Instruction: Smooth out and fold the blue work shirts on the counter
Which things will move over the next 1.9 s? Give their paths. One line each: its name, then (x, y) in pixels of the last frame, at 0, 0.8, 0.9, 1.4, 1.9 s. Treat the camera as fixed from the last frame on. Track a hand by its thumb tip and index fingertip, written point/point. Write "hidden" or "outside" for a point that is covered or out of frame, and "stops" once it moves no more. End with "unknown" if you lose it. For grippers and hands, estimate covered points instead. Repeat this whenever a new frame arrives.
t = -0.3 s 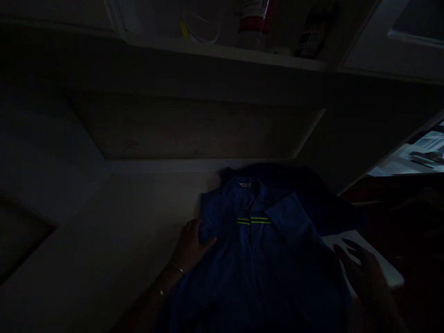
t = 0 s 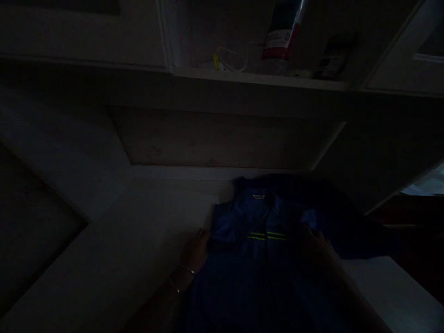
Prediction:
blue work shirt with thin green stripes: (264, 268) (163, 247) (165, 247) (176, 238) (175, 242)
left hand: (203, 242)/(212, 236) (112, 201)/(117, 196) (134, 200)/(138, 195) (158, 195)/(154, 190) (158, 191)/(156, 187)
right hand: (302, 242)/(298, 226) (223, 198)/(222, 189) (224, 197)/(224, 189) (206, 211)/(208, 202) (206, 208)/(209, 200)

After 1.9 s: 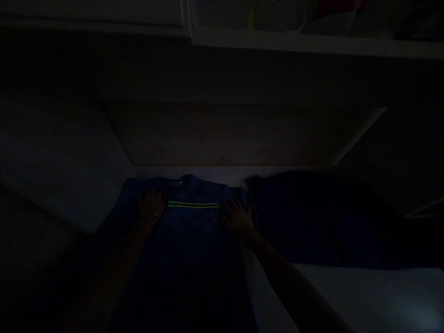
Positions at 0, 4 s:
blue work shirt with thin green stripes: (187, 250) (173, 250)

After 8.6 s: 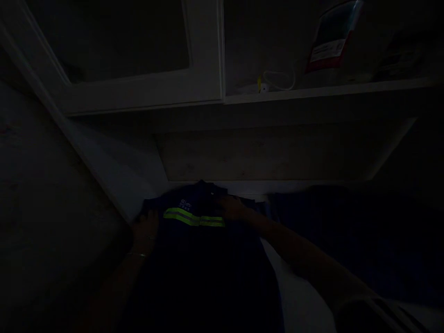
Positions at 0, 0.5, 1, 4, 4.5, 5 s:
navy work shirt with wide reflective stripe: (201, 264) (206, 262) (221, 251) hidden hidden hidden
navy work shirt with worn reflective stripe: (354, 236) (354, 236) hidden (197, 246) (214, 252) (222, 264)
right hand: (218, 213)/(217, 202) (275, 224)/(270, 225) unknown

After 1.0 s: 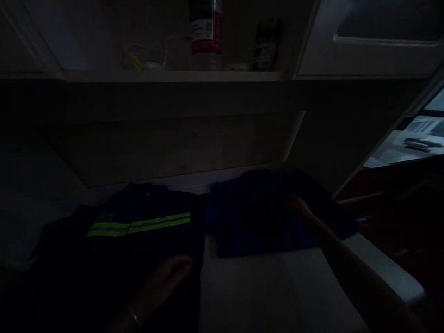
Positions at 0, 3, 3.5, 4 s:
navy work shirt with worn reflective stripe: hidden (97, 267) (99, 275) (11, 322)
left hand: (185, 261)/(189, 260) outside (93, 234)/(98, 227) (31, 223)/(41, 218)

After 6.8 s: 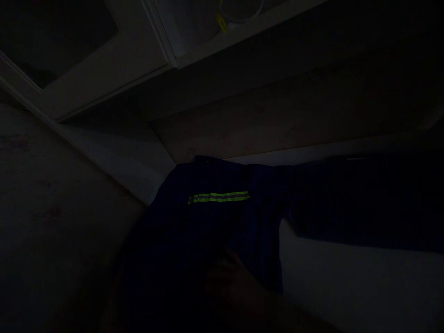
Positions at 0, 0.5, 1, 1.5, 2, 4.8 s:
navy work shirt with worn reflective stripe: (205, 240) (206, 242) (206, 240) (201, 228) (210, 218) (203, 246)
navy work shirt with gear logos: (368, 202) (368, 202) (368, 202) (368, 202) (368, 202) (411, 308)
right hand: (212, 310)/(202, 295) (235, 276)/(226, 253) (235, 274)/(226, 252) (235, 274)/(227, 251) (236, 279)/(231, 254) unknown

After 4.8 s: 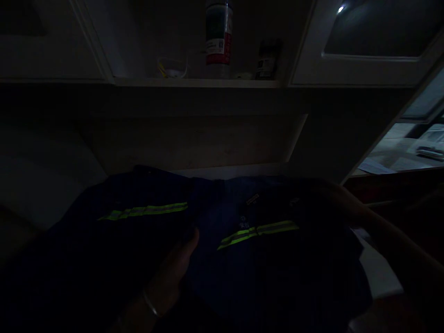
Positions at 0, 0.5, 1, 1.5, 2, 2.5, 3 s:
navy work shirt with gear logos: (267, 264) (143, 235) (150, 237) (138, 249) (119, 267) (123, 266) (127, 265)

